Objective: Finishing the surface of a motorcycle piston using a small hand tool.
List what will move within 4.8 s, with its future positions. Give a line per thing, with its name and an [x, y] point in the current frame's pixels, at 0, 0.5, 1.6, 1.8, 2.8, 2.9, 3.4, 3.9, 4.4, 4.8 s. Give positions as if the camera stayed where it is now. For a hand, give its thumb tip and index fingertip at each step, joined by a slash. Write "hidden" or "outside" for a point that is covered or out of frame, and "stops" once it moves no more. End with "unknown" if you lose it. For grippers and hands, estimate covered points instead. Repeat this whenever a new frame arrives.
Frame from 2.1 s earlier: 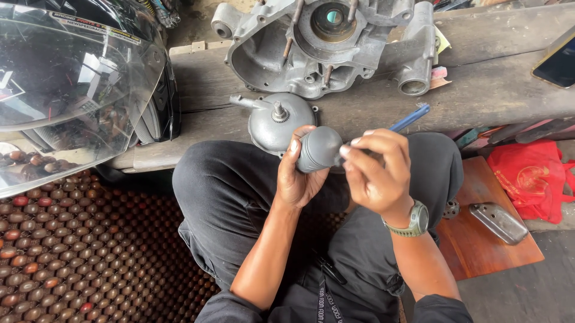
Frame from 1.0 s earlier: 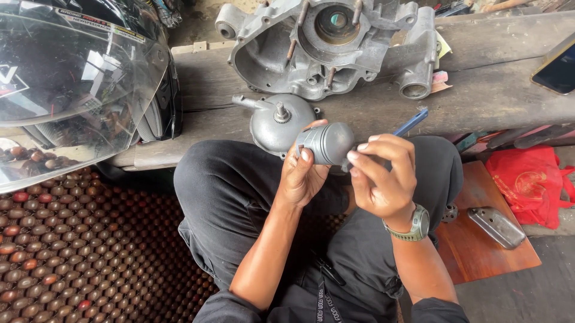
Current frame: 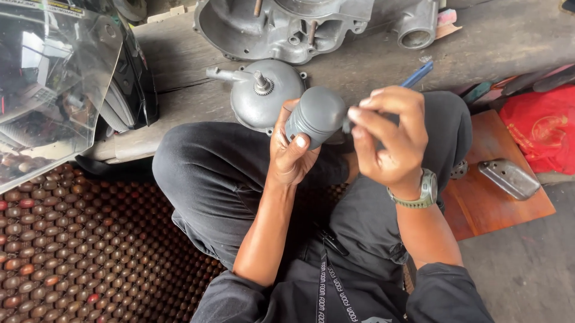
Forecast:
silver motorcycle piston: [315, 117] [326, 116] [333, 113] [333, 109] [334, 112] [334, 113] [337, 115] [339, 119] stops
left hand: [306, 138]/[308, 98] [327, 144]/[317, 89] [350, 132]/[321, 91] [349, 129]/[318, 89] [341, 127]/[319, 91] [340, 127]/[319, 92] [337, 128]/[322, 91] [336, 131]/[326, 94] [337, 136]/[327, 98] [336, 136]/[327, 98]
right hand: [356, 121]/[346, 108] [361, 126]/[353, 114] [360, 110]/[355, 102] [356, 109]/[350, 100] [355, 104]/[346, 99] [358, 101]/[348, 96] [357, 107]/[346, 105] [358, 104]/[347, 103] stops

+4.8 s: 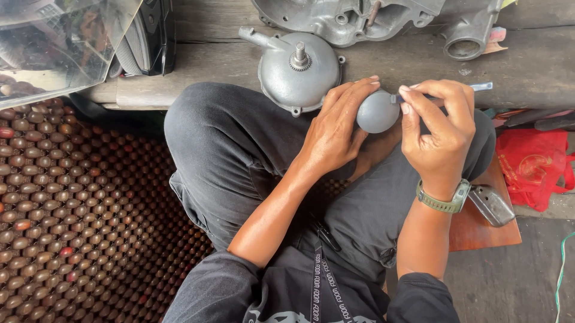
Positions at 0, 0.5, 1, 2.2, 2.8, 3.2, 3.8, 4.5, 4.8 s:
silver motorcycle piston: [377, 111] [377, 112] [376, 111] [377, 99] [377, 98] [377, 98] [376, 96] stops
blue-handled sanding tool: [440, 92] [447, 94] [447, 93] [451, 90] [450, 92] [450, 94] [447, 94] [451, 92] [454, 90]
left hand: [367, 129]/[374, 85] [364, 129]/[376, 86] [363, 129]/[374, 83] [376, 124]/[366, 75] [376, 124]/[365, 73] [377, 123]/[363, 73] stops

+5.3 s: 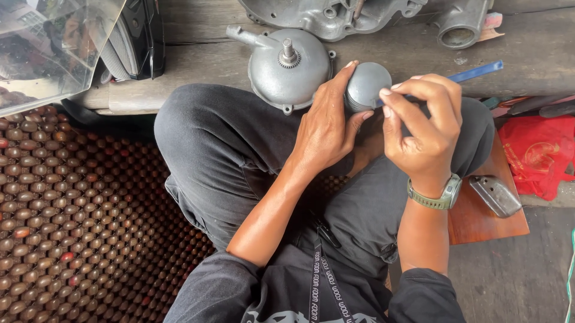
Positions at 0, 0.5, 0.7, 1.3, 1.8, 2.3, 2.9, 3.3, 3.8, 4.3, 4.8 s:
silver motorcycle piston: [367, 86] [367, 86] [368, 87] [369, 87] [367, 87] [369, 88] [371, 91] [371, 92] [370, 93] [371, 97] [358, 112]
blue-handled sanding tool: [438, 84] [445, 83] [444, 84] [438, 87] [445, 85] [442, 89] [436, 91] [443, 89] [442, 88] [437, 90] [432, 99]
left hand: [369, 115]/[350, 66] [371, 114]/[349, 67] [371, 114]/[349, 66] [372, 114]/[349, 67] [372, 113]/[346, 67] [375, 115]/[350, 68] [378, 118]/[352, 66] [379, 117]/[353, 69] [374, 118]/[353, 71] [373, 124]/[359, 74] [358, 131]/[354, 80]
right hand: [387, 103]/[381, 96] [397, 96]/[391, 87] [392, 100]/[388, 91] [388, 104]/[383, 96] [394, 97]/[389, 88] [386, 102]/[381, 95] [383, 106]/[378, 99] [388, 104]/[383, 98] [385, 109]/[378, 105] [380, 112]/[374, 112] [379, 120]/[372, 114]

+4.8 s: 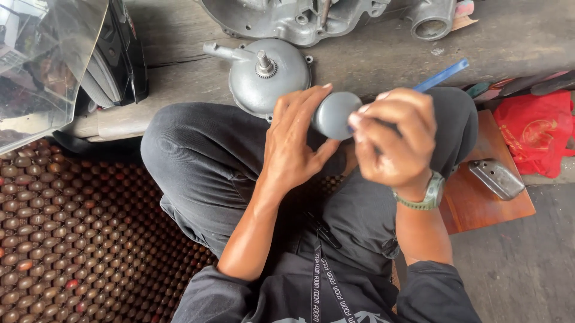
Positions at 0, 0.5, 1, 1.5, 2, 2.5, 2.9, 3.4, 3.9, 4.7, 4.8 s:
silver motorcycle piston: [338, 115] [316, 126] [314, 121] [326, 135] [317, 135] [319, 137] [319, 135] [323, 131] stops
blue-handled sanding tool: [405, 96] [378, 100] [373, 80] [383, 104] [375, 106] [379, 106] [380, 108] [454, 102] [462, 91] [474, 74] [432, 96]
left hand: [341, 132]/[329, 84] [327, 150]/[310, 88] [321, 147]/[314, 91] [321, 147]/[324, 109] [307, 137]/[320, 107] [309, 132]/[323, 111] [311, 130]/[324, 109] [314, 126]/[325, 106] stops
right hand: [356, 122]/[350, 116] [351, 114]/[336, 111] [340, 114]/[322, 99] [361, 113]/[347, 109] [350, 116]/[336, 111] [349, 120]/[333, 117] [348, 124]/[331, 120] [440, 103]/[444, 81] outside/[566, 39] [463, 70]/[471, 62] [416, 97]/[422, 82]

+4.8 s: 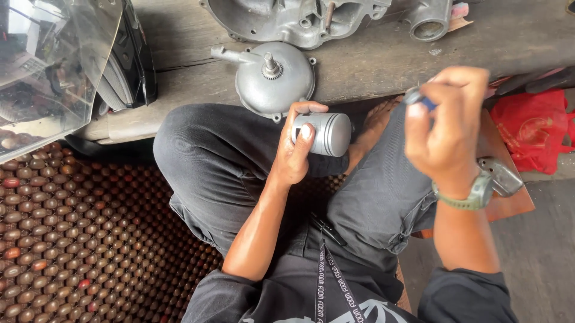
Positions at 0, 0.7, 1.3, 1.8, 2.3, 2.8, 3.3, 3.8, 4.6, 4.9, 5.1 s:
blue-handled sanding tool: [430, 100] [357, 129] [356, 122] [355, 135] [357, 125] [355, 140] [358, 129] [356, 140] [361, 127] [361, 127] [354, 144]
right hand: [415, 101]/[420, 86] [352, 131]/[343, 118] [358, 125]/[350, 113] [357, 136]/[346, 121] [360, 129]/[349, 114] [357, 140]/[346, 130] [363, 130]/[351, 118] [361, 139]/[349, 130] [365, 130]/[355, 117] [365, 129]/[353, 117] [358, 143]/[345, 132]

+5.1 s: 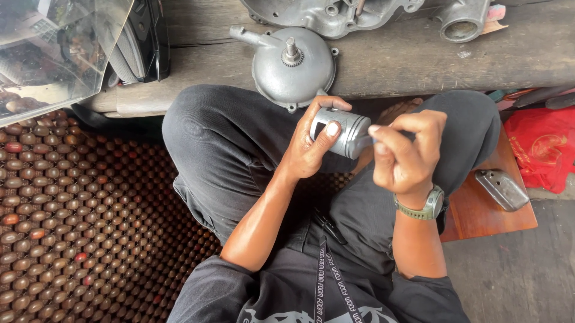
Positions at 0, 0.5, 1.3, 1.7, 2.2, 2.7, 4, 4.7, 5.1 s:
blue-handled sanding tool: [376, 140] [381, 124] [370, 143] [371, 139] [376, 126] [371, 141] [371, 133] stops
right hand: [380, 139]/[367, 127] [387, 127]/[375, 110] [370, 144]/[359, 129] [374, 141]/[364, 125] [377, 128]/[370, 112] [365, 143]/[371, 129] [377, 132]/[368, 123] stops

